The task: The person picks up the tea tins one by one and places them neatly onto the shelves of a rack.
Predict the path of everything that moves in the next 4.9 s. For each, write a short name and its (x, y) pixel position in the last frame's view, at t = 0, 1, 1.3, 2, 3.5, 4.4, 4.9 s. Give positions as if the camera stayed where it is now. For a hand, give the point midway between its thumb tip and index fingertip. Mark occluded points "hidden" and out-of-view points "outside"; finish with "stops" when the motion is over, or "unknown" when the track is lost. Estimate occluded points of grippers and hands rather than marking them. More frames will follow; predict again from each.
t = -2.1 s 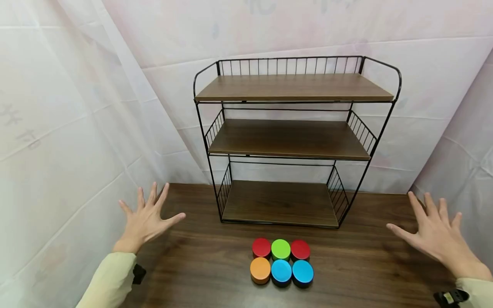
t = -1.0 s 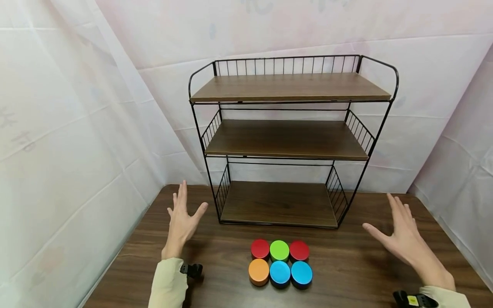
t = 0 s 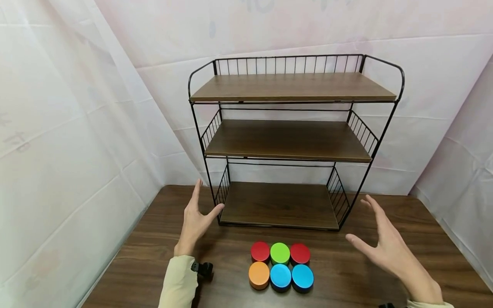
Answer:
red round tea tin: (300, 255) (300, 255) (300, 255) (300, 255) (300, 255) (312, 247) (317, 241)
left hand: (203, 194) (209, 191) (210, 191) (207, 182) stops
right hand: (352, 217) (318, 233) (312, 239) (304, 255) (294, 258) (305, 249) (309, 244)

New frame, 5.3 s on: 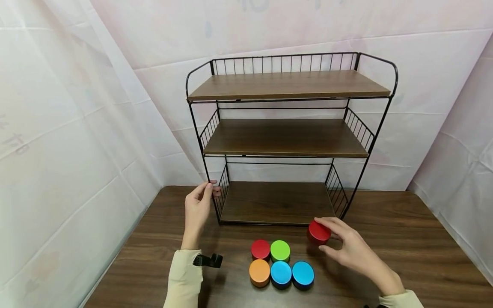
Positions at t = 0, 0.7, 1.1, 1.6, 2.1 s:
red round tea tin: (319, 233) (332, 213) (339, 191) (337, 164) (344, 122)
right hand: (312, 236) (326, 215) (332, 193) (332, 166) (336, 124)

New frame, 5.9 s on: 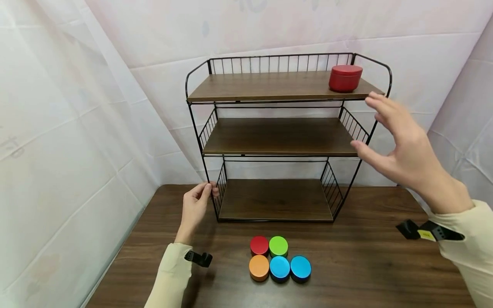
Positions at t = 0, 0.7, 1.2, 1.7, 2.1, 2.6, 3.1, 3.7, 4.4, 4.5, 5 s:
right hand: (356, 120) (334, 195) (324, 219) (323, 237) (315, 249) (308, 259) (301, 263) (296, 264) (292, 266) (292, 266) (291, 270)

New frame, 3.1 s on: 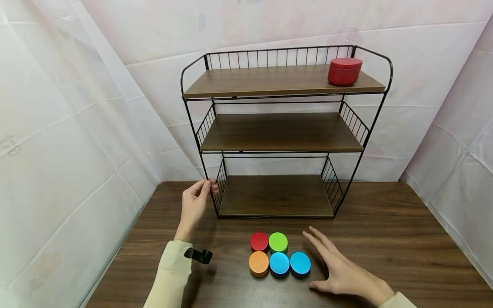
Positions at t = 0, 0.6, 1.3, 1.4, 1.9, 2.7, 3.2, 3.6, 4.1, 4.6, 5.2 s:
blue round tea tin: (300, 265) (300, 265) (300, 265) (300, 265) (300, 265) (302, 265) (302, 258) (304, 248) (303, 238) (302, 230) (299, 219)
right hand: (301, 260) (296, 261) (292, 263) (292, 263) (292, 267) (293, 266) (294, 258) (296, 249) (294, 240) (292, 231) (290, 221)

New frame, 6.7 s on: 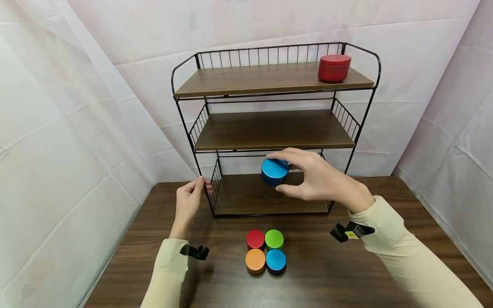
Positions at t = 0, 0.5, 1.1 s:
blue round tea tin: (275, 172) (270, 157) (265, 138)
right hand: (267, 174) (262, 159) (257, 139)

